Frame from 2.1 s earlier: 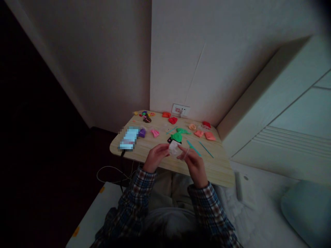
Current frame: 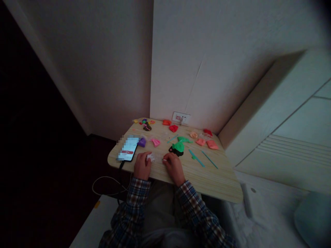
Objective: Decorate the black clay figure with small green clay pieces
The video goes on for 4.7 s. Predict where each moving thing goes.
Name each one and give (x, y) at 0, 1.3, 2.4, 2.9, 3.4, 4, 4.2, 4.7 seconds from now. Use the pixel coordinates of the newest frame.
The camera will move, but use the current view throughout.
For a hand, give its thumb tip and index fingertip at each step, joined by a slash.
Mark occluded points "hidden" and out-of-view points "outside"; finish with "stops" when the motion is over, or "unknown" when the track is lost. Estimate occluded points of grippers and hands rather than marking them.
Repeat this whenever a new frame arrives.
small plastic bag of white clay: (151, 158) (164, 160) (155, 164) (151, 163) stops
left hand: (148, 159)/(151, 153) (164, 158)/(164, 157) (157, 151)/(155, 144) (174, 163)/(174, 164) (174, 167)/(174, 167) (176, 161)/(179, 164) (178, 162)/(181, 164) (178, 163)/(182, 163)
right hand: (164, 160)/(164, 161) (169, 158)/(167, 159) (175, 162)/(171, 158) (175, 163)/(183, 147) (168, 168)/(167, 153) (188, 158)/(194, 146) (180, 154)/(183, 142) (180, 151)/(178, 144)

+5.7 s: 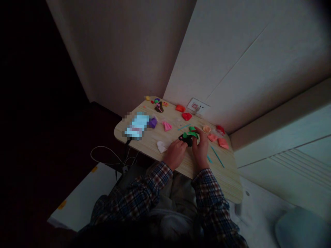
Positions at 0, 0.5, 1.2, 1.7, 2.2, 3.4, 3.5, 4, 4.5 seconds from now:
small green clay piece: (185, 136) (185, 136) (185, 136) (185, 136) (185, 136) (209, 136) (208, 137) (202, 144) (191, 140)
left hand: (185, 148)/(186, 149) (183, 147)/(184, 144) (175, 143)/(180, 142) (164, 129)/(169, 127) (175, 128)/(179, 128) (181, 138)/(185, 128) (185, 140)/(193, 126) (191, 138)/(198, 133) (190, 135)/(197, 131)
right hand: (194, 137)/(194, 127) (189, 137)/(192, 133) (187, 137)/(188, 133) (188, 140)/(190, 134) (190, 141)/(192, 134) (211, 132)/(208, 135) (211, 135)/(207, 137) (204, 142)/(201, 144) (193, 140)/(193, 140)

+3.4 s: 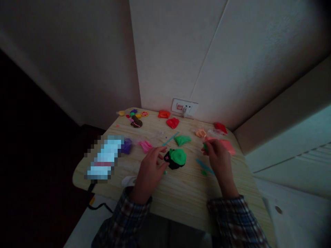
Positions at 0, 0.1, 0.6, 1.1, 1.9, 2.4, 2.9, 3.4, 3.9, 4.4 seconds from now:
small green clay piece: (205, 147) (205, 149) (196, 163) (181, 160) (179, 167) (181, 158) (179, 159) hidden hidden hidden
left hand: (165, 162)/(168, 148) (172, 164)/(176, 144) (177, 160)/(186, 153) (176, 156)/(184, 149) (177, 156)/(179, 143) (179, 155)/(176, 140) (179, 155)/(175, 139) (179, 155)/(174, 140) (178, 158)/(173, 140) (178, 153)/(171, 142)
right hand: (206, 143)/(203, 145) (206, 148)/(203, 150) (196, 163)/(195, 164) (181, 164)/(182, 161) (182, 171)/(181, 168) (181, 164)/(181, 163) (178, 161)/(177, 159) (178, 160)/(179, 157) (179, 158)/(184, 154) (179, 156)/(180, 158)

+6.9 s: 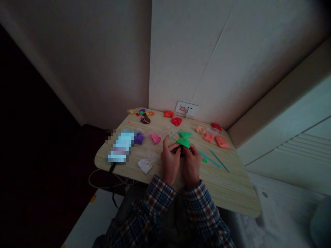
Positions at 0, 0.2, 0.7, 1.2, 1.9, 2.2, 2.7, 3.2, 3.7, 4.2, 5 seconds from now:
small green clay piece: hidden hidden hidden (182, 163) (181, 166) (184, 163) (182, 164) (183, 162) (187, 163) (184, 166) (188, 172)
left hand: (180, 149)/(169, 135) (173, 152)/(167, 139) (174, 161)/(176, 159) (183, 163)/(179, 156) (183, 164)/(180, 158) (183, 161)/(181, 155) (181, 166)/(181, 158) (184, 165)/(184, 161) (182, 167)/(190, 162) (186, 168)/(185, 172) (191, 175)/(188, 178)
right hand: (184, 146)/(182, 144) (186, 149)/(185, 145) (192, 160)/(192, 156) (181, 165)/(180, 161) (180, 167)/(181, 170) (185, 166)/(188, 175) (182, 166)/(181, 171) (187, 163)/(183, 170) (183, 163)/(184, 171) (187, 162)/(187, 171) (190, 165)/(189, 177)

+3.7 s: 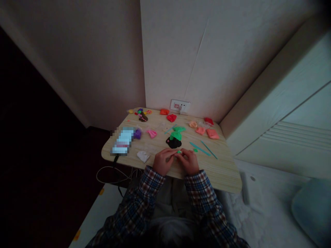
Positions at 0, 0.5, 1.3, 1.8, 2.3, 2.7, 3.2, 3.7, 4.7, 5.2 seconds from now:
small green clay piece: (179, 152) (177, 155) (180, 160) (175, 153) hidden hidden hidden (172, 152) hidden hidden
left hand: (174, 155)/(180, 151) (178, 156)/(177, 159) (182, 161)/(179, 164) (174, 156)/(179, 157) (173, 152)/(177, 153) (176, 153)/(176, 155) (172, 152)/(174, 153) (169, 150)/(174, 151) (174, 153)/(179, 154) (173, 152)/(177, 151)
right hand: (175, 152)/(177, 159) (177, 151)/(178, 159) (179, 153)/(181, 164) (174, 154)/(176, 162) (174, 155)/(178, 157) (178, 147)/(183, 142) (183, 152)/(183, 152) (173, 155)/(173, 155) (174, 156)/(173, 162) (173, 155)/(171, 159)

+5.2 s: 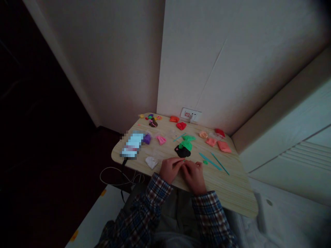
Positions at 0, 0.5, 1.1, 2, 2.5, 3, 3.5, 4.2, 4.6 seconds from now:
left hand: (183, 161)/(186, 160) (183, 163)/(186, 162) (179, 163)/(184, 158) (184, 164)/(186, 159) (182, 161)/(187, 159) (179, 159)/(182, 160) (178, 156)/(182, 161) (185, 162)/(183, 173) (181, 159)/(182, 169)
right hand: (182, 164)/(180, 168) (183, 165)/(179, 166) (182, 162)/(182, 171) (182, 164)/(180, 166) (181, 166)/(178, 168) (182, 165)/(181, 169) (183, 164)/(181, 163) (184, 165)/(180, 166) (181, 166)/(177, 159)

